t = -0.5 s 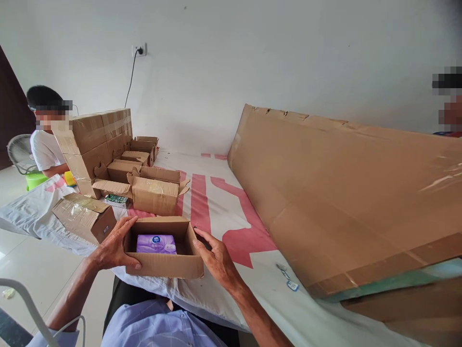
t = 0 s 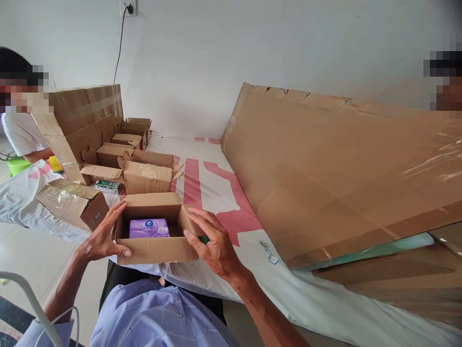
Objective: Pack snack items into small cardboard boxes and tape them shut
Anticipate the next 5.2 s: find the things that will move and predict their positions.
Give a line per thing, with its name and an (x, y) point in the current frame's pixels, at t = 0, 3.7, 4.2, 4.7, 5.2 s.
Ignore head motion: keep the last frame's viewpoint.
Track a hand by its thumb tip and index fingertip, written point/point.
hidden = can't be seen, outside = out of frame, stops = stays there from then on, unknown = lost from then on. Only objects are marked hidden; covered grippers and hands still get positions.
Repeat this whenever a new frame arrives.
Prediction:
green utility knife: (203, 238) (191, 203) (190, 209) (198, 218) (199, 217)
open cardboard box with taped flap: (149, 173) (149, 173) (152, 176) (122, 177) (109, 173)
right hand: (187, 230)/(183, 217) (196, 209)/(191, 218) (198, 221)/(190, 221) (194, 214)/(193, 224) (196, 211)/(192, 222)

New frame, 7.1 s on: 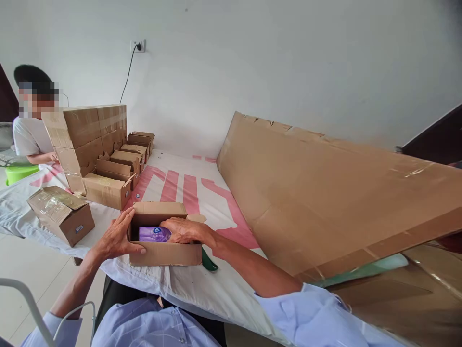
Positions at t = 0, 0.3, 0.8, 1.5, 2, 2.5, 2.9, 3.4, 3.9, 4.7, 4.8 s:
open cardboard box with rounded tabs: (165, 236) (165, 238) (176, 239) stops
purple tissue pack: (154, 234) (164, 219) (164, 208) (163, 191) (162, 191) (162, 190) (161, 190) (161, 189) (161, 189) (163, 181) (163, 181)
left hand: (144, 251)/(139, 207) (144, 249)/(139, 206) (157, 222)/(155, 198) (154, 204)/(153, 186) (151, 203)/(153, 187) (152, 202)/(153, 187) (151, 201)/(152, 186) (150, 200)/(151, 186) (150, 199)/(151, 185) (150, 193)/(151, 177) (150, 193)/(151, 177)
right hand: (165, 245)/(165, 238) (174, 221)/(167, 209) (180, 195)/(175, 198) (183, 196)/(173, 188) (181, 194)/(171, 186) (178, 193)/(169, 186) (178, 191)/(169, 185) (178, 190)/(169, 185) (178, 190)/(169, 185) (181, 183)/(171, 176) (181, 183)/(170, 177)

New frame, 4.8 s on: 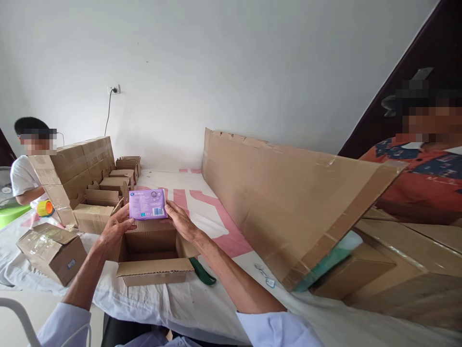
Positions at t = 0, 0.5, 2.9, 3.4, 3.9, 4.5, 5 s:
open cardboard box with rounded tabs: (153, 255) (153, 255) (153, 255) (153, 255) (153, 255) (153, 255) (147, 226)
purple tissue pack: (148, 204) (164, 214) (218, 208) (217, 212) (190, 199) (137, 212) (97, 228)
left hand: (135, 218)/(137, 202) (144, 248)/(143, 220) (117, 227)/(93, 219) unknown
right hand: (162, 204)/(155, 199) (171, 219)/(167, 212) (215, 213)/(218, 210) (212, 216)/(216, 215) (187, 205)/(192, 196) (150, 224)/(147, 202) unknown

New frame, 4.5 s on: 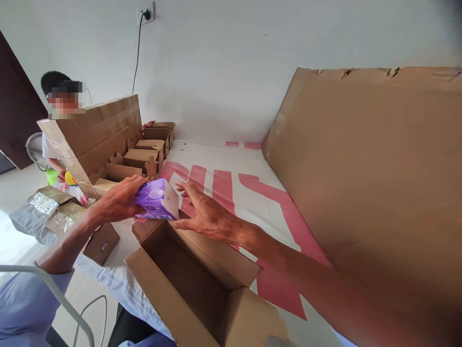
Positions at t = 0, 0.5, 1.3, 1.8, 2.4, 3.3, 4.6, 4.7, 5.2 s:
open cardboard box with rounded tabs: (193, 287) (179, 234) (168, 194) (167, 199) stops
purple tissue pack: (157, 200) (115, 206) (117, 211) stops
green utility knife: (239, 282) (239, 282) (239, 282) (230, 266) (235, 264) (238, 254) (195, 252) (193, 252) hidden
small taped cardboard box: (90, 236) (90, 236) (90, 236) (90, 236) (92, 240) (182, 276) (186, 281) (185, 281) (186, 273)
left hand: (142, 208)/(148, 191) (104, 208)/(114, 198) (105, 209)/(109, 198) (100, 200)/(100, 197) (89, 229)/(85, 227) (136, 261)/(142, 253) (149, 280)/(156, 256) (149, 281)/(157, 255) (142, 268)/(152, 242)

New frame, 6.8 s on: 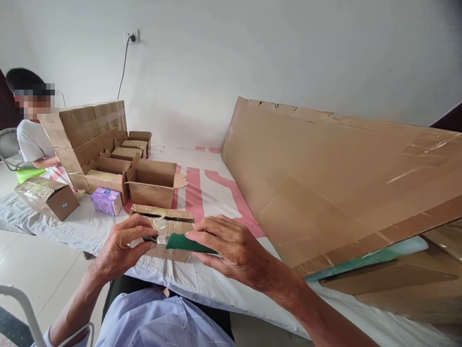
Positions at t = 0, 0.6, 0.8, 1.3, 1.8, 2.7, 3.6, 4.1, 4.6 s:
green utility knife: (185, 244) (165, 251) (163, 252) (164, 250) (162, 257) (160, 261) (222, 234) (205, 228) (224, 254)
left hand: (157, 241)/(161, 237) (145, 244)/(153, 248) (142, 241)/(147, 249) (128, 231)/(131, 239) (90, 239)/(93, 240) (95, 257)/(96, 255) (120, 221)/(122, 220) (136, 211)/(137, 216) (134, 211)/(136, 213)
right hand: (194, 245)/(186, 239) (182, 251)/(174, 247) (180, 252)/(173, 247) (179, 252)/(173, 247) (174, 254)/(169, 261) (166, 250)/(165, 271) (222, 240)/(219, 237) (202, 230)/(198, 224) (187, 228)/(187, 220)

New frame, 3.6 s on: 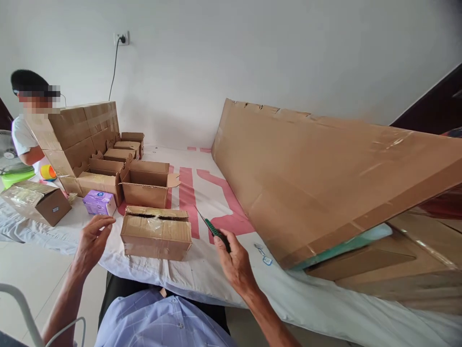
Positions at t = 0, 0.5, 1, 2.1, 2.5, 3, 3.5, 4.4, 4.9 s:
green utility knife: (215, 231) (199, 226) (217, 251) stops
small taped cardboard box: (157, 233) (157, 232) (156, 231) (155, 231) (157, 229) (157, 230) (158, 234) (164, 236) (166, 238)
left hand: (114, 224)/(116, 223) (130, 213)/(131, 218) (128, 212)/(130, 215) (143, 228)/(142, 214) (141, 232)/(141, 208) (138, 245)/(137, 201) (139, 253)/(137, 203) (147, 256)/(145, 228) (151, 248)/(146, 223)
right hand: (215, 237)/(212, 235) (196, 228)/(192, 223) (181, 228)/(181, 219) (157, 204)/(159, 213) (207, 252)/(218, 267) (259, 335)/(270, 346) unknown

